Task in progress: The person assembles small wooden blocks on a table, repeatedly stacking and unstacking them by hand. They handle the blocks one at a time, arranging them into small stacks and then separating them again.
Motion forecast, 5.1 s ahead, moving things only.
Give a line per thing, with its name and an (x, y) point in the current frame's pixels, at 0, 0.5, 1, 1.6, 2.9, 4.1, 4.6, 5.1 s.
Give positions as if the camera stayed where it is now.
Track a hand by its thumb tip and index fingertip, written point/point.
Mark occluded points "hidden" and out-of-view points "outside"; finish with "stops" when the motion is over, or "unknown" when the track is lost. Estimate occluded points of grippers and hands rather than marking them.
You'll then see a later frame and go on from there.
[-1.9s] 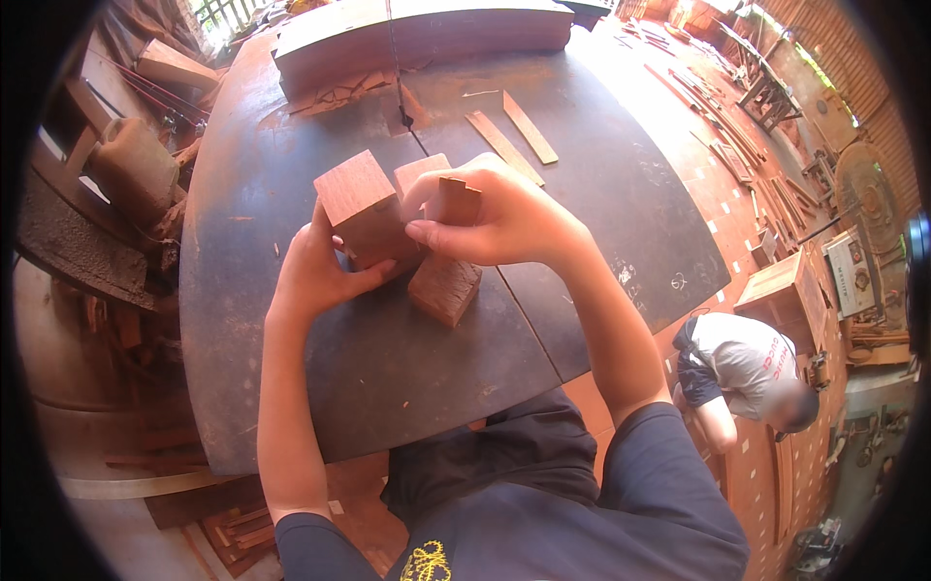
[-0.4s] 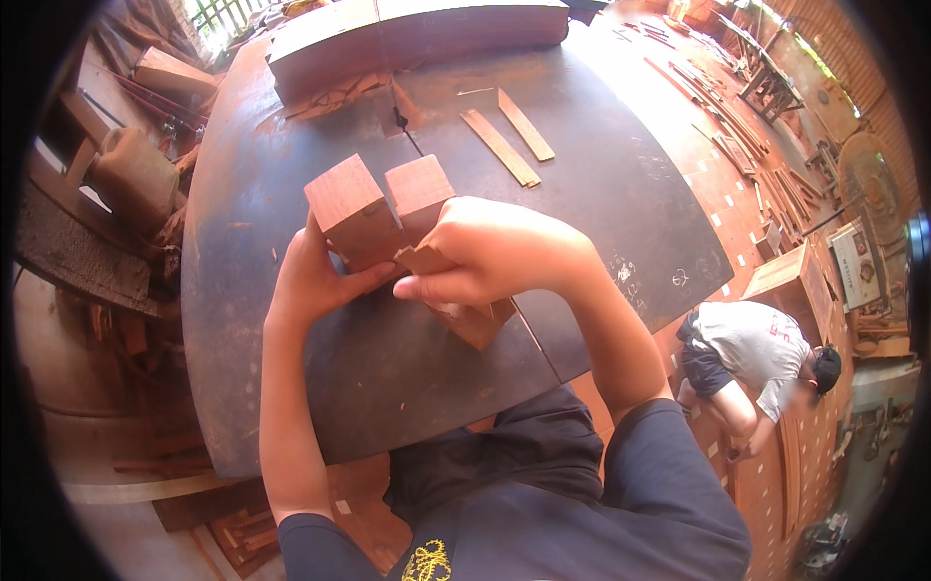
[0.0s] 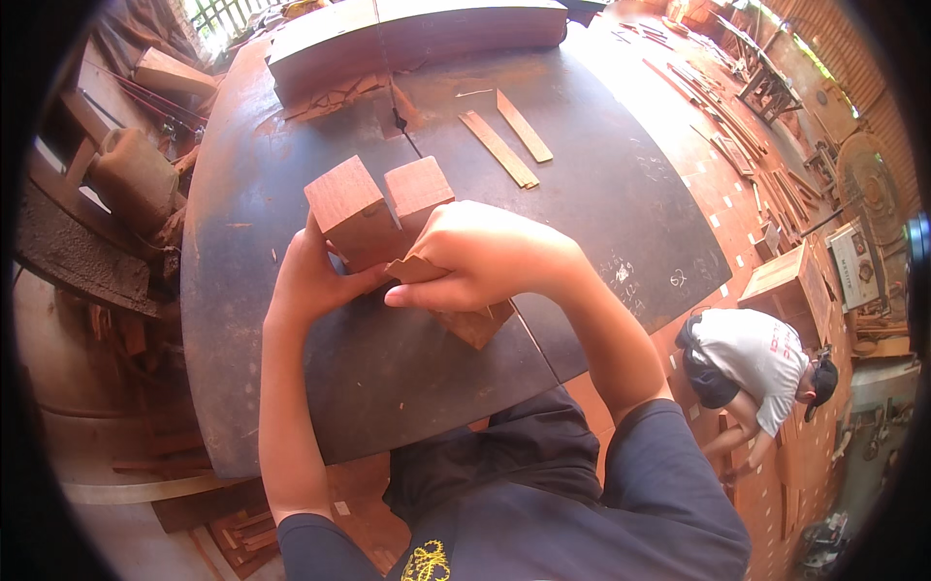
pointed wooden strip with notched end: (416, 270) (415, 251) (412, 262) (430, 237) (450, 235) (413, 253) (475, 139) (455, 156)
short wooden block with chipped edge: (477, 315) (445, 295) (463, 307) (436, 289) (485, 319) stops
right hand: (399, 300)/(449, 283) (387, 275)/(425, 269) (391, 294)/(432, 285) (389, 259)/(448, 255) (401, 265)/(460, 260) (385, 278)/(404, 268) (454, 112)/(442, 135) (461, 105)/(448, 120)

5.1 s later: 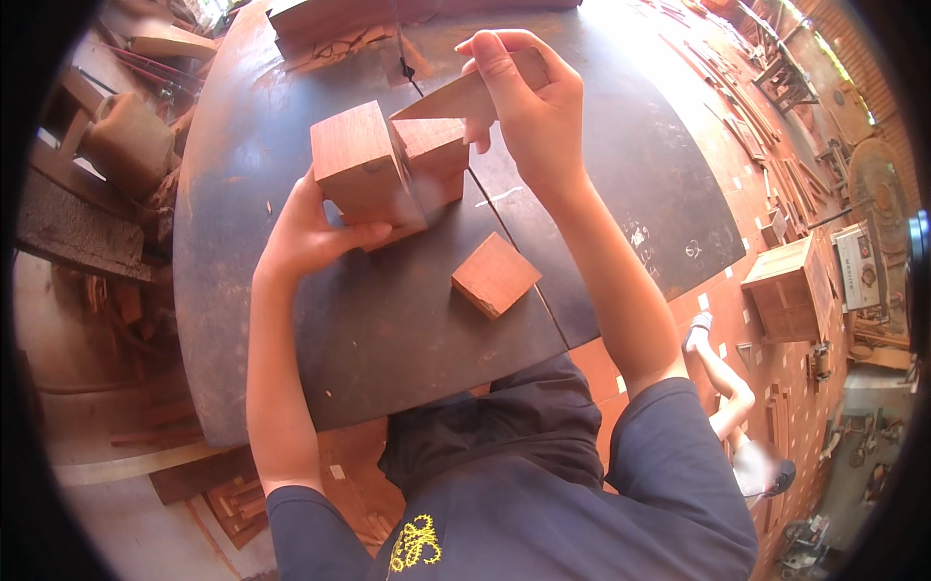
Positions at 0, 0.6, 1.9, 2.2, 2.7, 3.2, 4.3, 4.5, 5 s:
reddish wooden block: (358, 155) (349, 149) (345, 148) (331, 146) stops
pointed wooden strip with notched end: (468, 96) (457, 72) (448, 137) (440, 129) (428, 139) (426, 158) (434, 162) stops
left hand: (384, 231)/(363, 160) (358, 221)/(328, 130) (376, 201)/(336, 123) (364, 191)/(323, 121) (366, 191)/(324, 116) (360, 194)/(323, 122) (294, 174)/(318, 105) (294, 169)/(321, 108) (292, 164)/(318, 110)
right hand: (478, 40)/(461, 58) (482, 50)/(461, 47) (482, 117)/(456, 114) (460, 125)/(435, 114) (424, 143)/(413, 117) (428, 144)/(417, 114) (458, 102)/(447, 104) (481, 61)/(457, 88) (511, 121)/(536, 115)

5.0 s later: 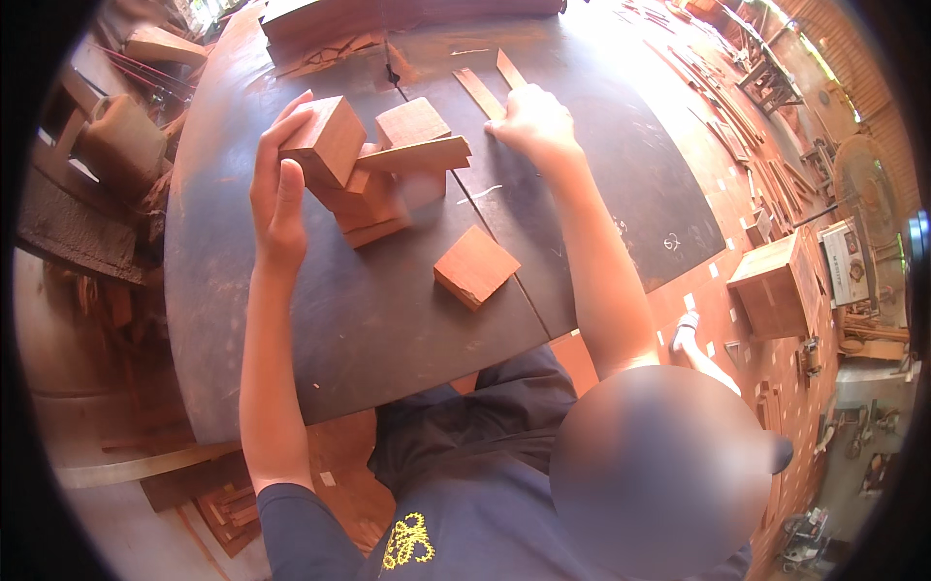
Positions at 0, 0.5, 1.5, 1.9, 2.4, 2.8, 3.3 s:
thin flat wooden strip: (482, 97) (475, 92) (444, 172) (443, 201) (436, 203) (435, 197) (433, 191)
left hand: (287, 158)/(311, 110) (293, 157)/(313, 109) (306, 161)/(314, 115) stops
right hand: (494, 124)/(519, 119) (495, 107)/(504, 107) (503, 187)/(474, 171) (540, 221)/(474, 216) (537, 254)/(475, 219) (532, 241)/(462, 201) (524, 223)/(475, 200)

